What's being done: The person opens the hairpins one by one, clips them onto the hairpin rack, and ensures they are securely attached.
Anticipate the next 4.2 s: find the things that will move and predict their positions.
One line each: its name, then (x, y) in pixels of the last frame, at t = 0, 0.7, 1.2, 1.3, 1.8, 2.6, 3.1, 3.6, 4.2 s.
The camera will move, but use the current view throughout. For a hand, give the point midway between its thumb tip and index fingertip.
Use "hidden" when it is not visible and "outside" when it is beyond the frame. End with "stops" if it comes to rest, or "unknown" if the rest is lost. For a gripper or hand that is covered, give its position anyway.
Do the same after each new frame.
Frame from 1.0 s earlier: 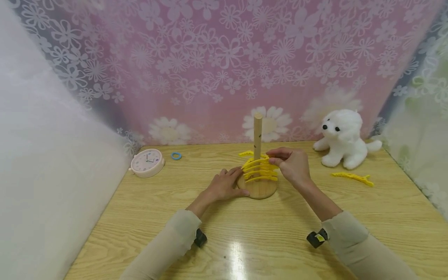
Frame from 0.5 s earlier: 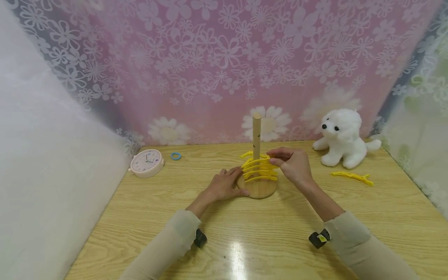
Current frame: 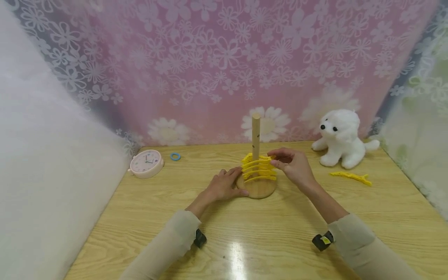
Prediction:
yellow hairpin: (351, 177) (351, 177) (351, 177) (351, 177) (351, 177) (348, 177) (341, 173) (326, 161) (308, 149)
right hand: (273, 158) (292, 158) (327, 167) (333, 169) (363, 174) (363, 183) (356, 173) (344, 164) (329, 151)

